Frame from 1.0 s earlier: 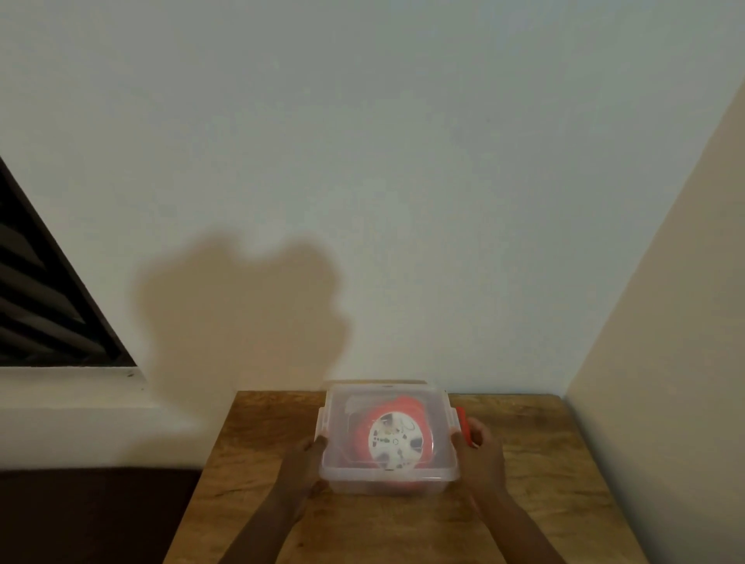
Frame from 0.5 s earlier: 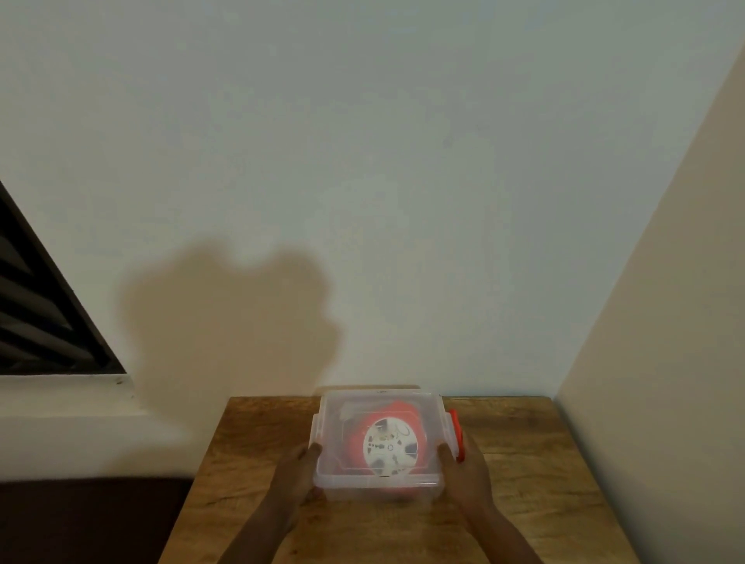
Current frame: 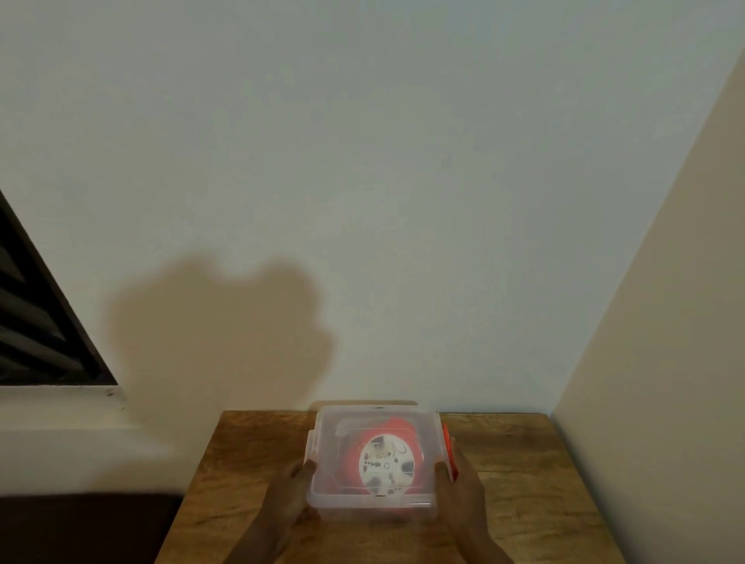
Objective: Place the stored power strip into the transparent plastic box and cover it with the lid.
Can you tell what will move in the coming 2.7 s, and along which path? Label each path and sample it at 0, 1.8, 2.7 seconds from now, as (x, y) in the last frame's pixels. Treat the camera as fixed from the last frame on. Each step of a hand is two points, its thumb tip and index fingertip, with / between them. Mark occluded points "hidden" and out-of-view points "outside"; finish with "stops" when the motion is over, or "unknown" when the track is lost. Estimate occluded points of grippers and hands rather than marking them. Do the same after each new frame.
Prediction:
transparent lidded plastic box with red power strip reel inside: (376, 461) (409, 441) (524, 424)
left hand: (313, 461)/(319, 462) (355, 396)/(363, 406) (482, 420)/(480, 410)
right hand: (441, 458)/(445, 438) (456, 457)/(467, 432) (573, 434)/(567, 411)

